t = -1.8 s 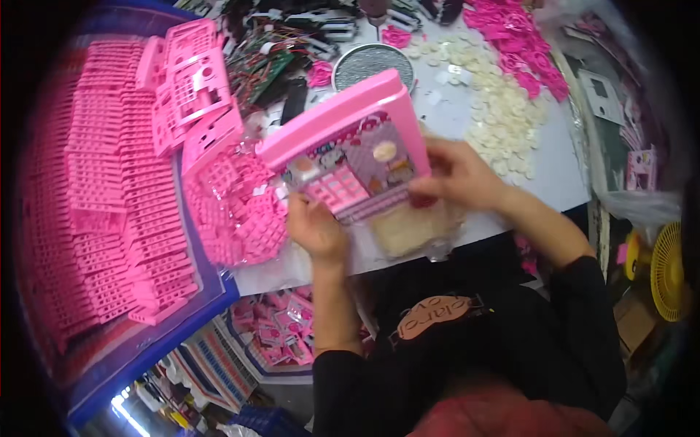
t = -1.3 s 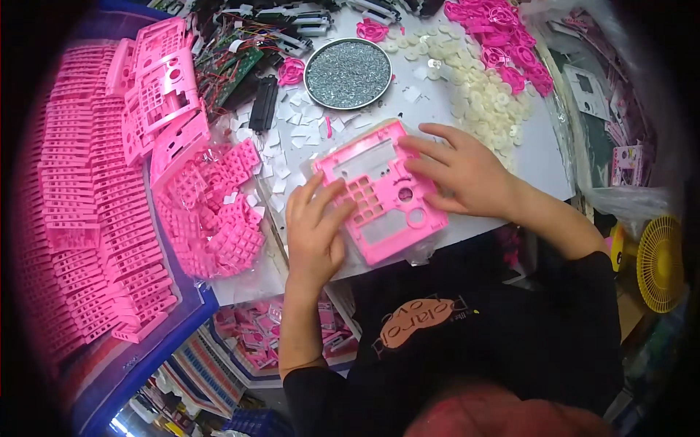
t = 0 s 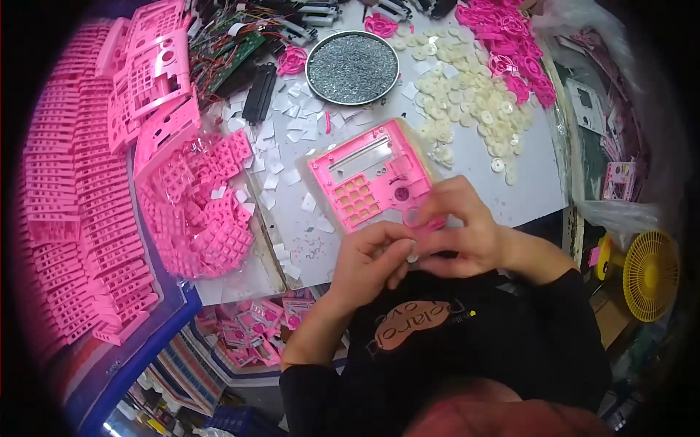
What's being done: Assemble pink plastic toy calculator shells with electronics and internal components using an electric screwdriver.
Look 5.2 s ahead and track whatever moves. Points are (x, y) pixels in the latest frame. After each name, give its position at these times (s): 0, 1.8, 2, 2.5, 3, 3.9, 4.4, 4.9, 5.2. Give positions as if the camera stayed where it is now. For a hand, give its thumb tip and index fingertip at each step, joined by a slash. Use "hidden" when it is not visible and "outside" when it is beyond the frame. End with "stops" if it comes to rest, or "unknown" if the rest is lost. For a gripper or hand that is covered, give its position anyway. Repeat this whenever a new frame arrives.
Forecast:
electric screwdriver: hidden outside (420, 7) (566, 172) (579, 161) (604, 92) (585, 80) (529, 139) (501, 170)
small white plastic disc: (412, 257) (400, 196) stops
left hand: (406, 241)/(414, 238) (360, 65)/(353, 68) (357, 69)/(349, 78) (407, 201)/(408, 194) (419, 185)/(417, 181) (400, 187)/(384, 192) (350, 122)/(338, 120) (353, 71)/(342, 78) (349, 70)/(337, 81)
right hand: (423, 256)/(421, 244) outside outside (451, 220)/(456, 169) (497, 198)/(481, 137) (519, 94)/(500, 45) (470, 103)/(452, 53) (428, 182)/(424, 144) (409, 204)/(410, 173)

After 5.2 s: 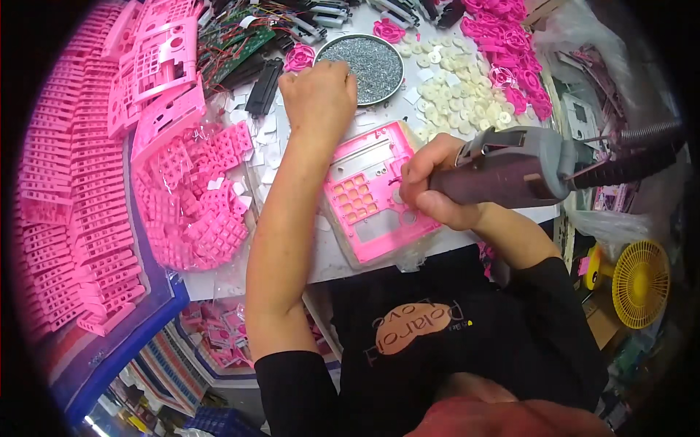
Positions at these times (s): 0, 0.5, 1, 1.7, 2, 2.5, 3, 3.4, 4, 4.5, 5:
electric screwdriver: (501, 172) (485, 180) (500, 136) (522, 8) stops
pink button keypad: hidden hidden hidden (272, 195) (357, 247) (357, 202) (358, 187) (353, 195) stops
pink perforated inner panel: (166, 59) (166, 59) (166, 59) (166, 59) (166, 59) (166, 59) (166, 59) (162, 62) (166, 19) stops
pink perforated inner panel: (170, 116) (170, 116) (170, 116) (170, 116) (170, 116) (170, 116) (170, 116) (170, 116) (170, 116) (164, 115) (164, 198)
left hand: (354, 72)/(341, 82) (390, 194)/(390, 187) (380, 208)/(376, 193) (248, 215)/(263, 206) (333, 233)/(348, 226) (361, 233)/(355, 213) (168, 182)/(155, 167) (219, 58)/(204, 50) (165, 69)/(145, 76) (175, 136)/(174, 122) (192, 256)/(192, 244)
right hand: (409, 203)/(412, 173) (403, 210)/(407, 182) (437, 180)/(419, 124) (480, 132)/(531, 85) (390, 259)/(371, 258) (352, 195)/(343, 181) (388, 271)/(355, 210) (389, 265)/(351, 212) (391, 255)/(352, 213) (389, 258)/(351, 215) (367, 234)/(340, 216)

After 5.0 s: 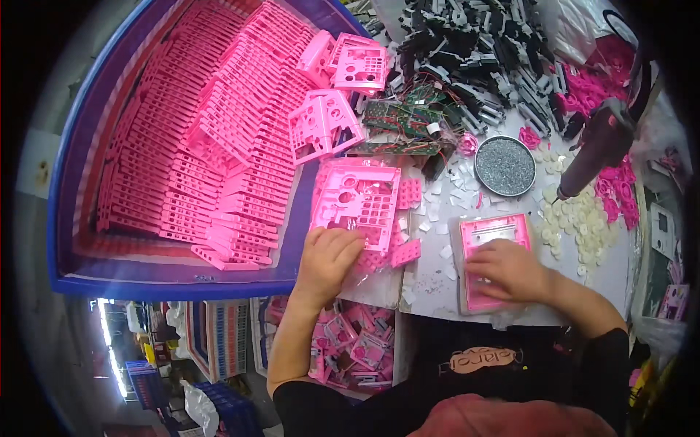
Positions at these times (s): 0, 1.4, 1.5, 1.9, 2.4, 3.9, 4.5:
pink perforated inner panel: (358, 203) (321, 129) stops
bunch of green wired circuit boards: (402, 122) (409, 123) (415, 124) (441, 119) (428, 112) (441, 124) (441, 124)
brown-backed circuit board with wires: hidden hidden hidden hidden hidden (425, 179) (454, 255)
left hand: (356, 251)/(361, 244) (397, 111)/(378, 110) (411, 110)/(385, 108) (432, 107)/(408, 118) (383, 125)/(377, 137) (408, 196)/(420, 167) (450, 257)/(455, 247)
right hand: (481, 289)/(469, 268) (466, 279)/(458, 266) (474, 261)/(465, 250) (457, 148)/(450, 145) (467, 139)/(452, 130) (475, 235)/(458, 202) (514, 225)/(499, 230)

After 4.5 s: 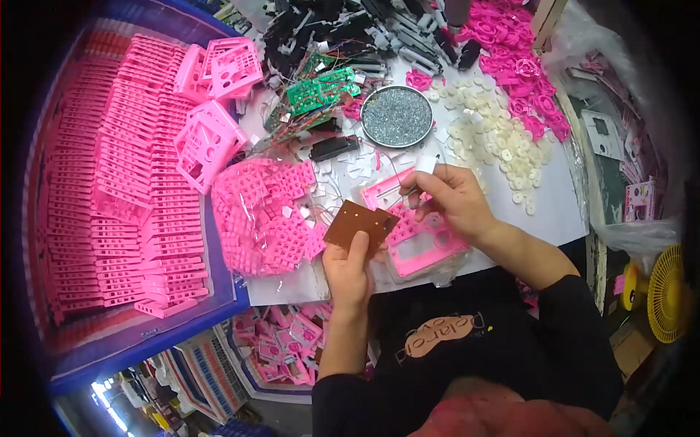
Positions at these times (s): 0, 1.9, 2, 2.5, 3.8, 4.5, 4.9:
brown-backed circuit board with wires: (360, 228) (447, 284) (436, 266) (405, 223) (392, 210) (397, 215) (394, 219)
left hand: (358, 231)/(362, 218) (450, 287)/(455, 272) (434, 282)/(434, 269) (420, 313)/(418, 283) (410, 268)/(402, 238) (401, 123)/(392, 121) (391, 111)/(383, 114)
right hand: (416, 176)/(401, 185) (474, 307)/(434, 255) (448, 282)/(422, 260) (414, 212)/(399, 203) (419, 254)/(398, 223) stops

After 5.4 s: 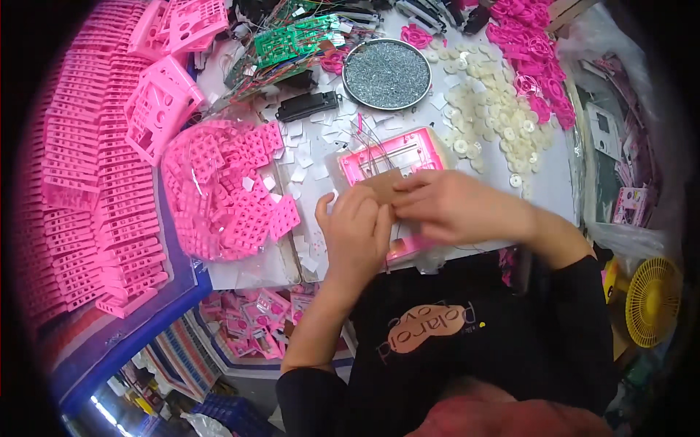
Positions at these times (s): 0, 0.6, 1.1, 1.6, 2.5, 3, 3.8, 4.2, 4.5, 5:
electric screwdriver: (509, 40) (517, 80) (482, 171) (492, 150) (542, 155) (469, 211) (478, 214) (413, 166) (412, 174) (400, 168)
left hand: (383, 205)/(378, 207) (390, 216)/(388, 214) (396, 215)/(390, 213) (394, 219)/(389, 215) (412, 174)/(410, 165) (385, 76)/(377, 82) (392, 226)/(386, 223) (394, 263)/(379, 261) (337, 240)/(328, 237) (370, 239)/(362, 236)
right hand: (426, 214)/(403, 192) (419, 126)/(411, 83) (402, 215)/(408, 179) (398, 180)/(413, 155) (458, 188)/(456, 150) (393, 242)/(398, 221) (408, 257)/(404, 213) (347, 207)/(359, 176) (341, 210)/(359, 187) (338, 209)/(344, 180)

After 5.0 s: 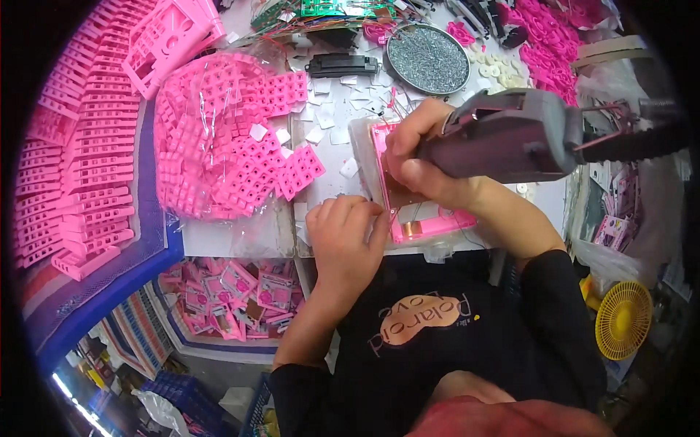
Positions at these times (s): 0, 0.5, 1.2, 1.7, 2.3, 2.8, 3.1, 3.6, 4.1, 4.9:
electric screwdriver: (501, 140) (478, 135) (541, 62) (541, 62) (541, 62) (541, 62) (541, 62) (541, 62) (541, 62) hidden
left hand: (383, 218)/(376, 213) (403, 235)/(404, 227) (408, 197)/(409, 194) (414, 230)/(407, 220) (400, 228)/(403, 224) (401, 227)/(400, 225) (394, 232)/(394, 228) (402, 229)/(397, 226) (402, 229)/(395, 226) (401, 211)/(405, 211)
right hand: (393, 172)/(397, 144) (377, 171)/(390, 147) (438, 198)/(430, 183) (419, 212)/(411, 205) (417, 221)/(414, 215) (419, 221)/(418, 216) (423, 218)/(423, 217) (422, 217)/(422, 216) (422, 219)/(422, 216) (420, 231)/(419, 221)

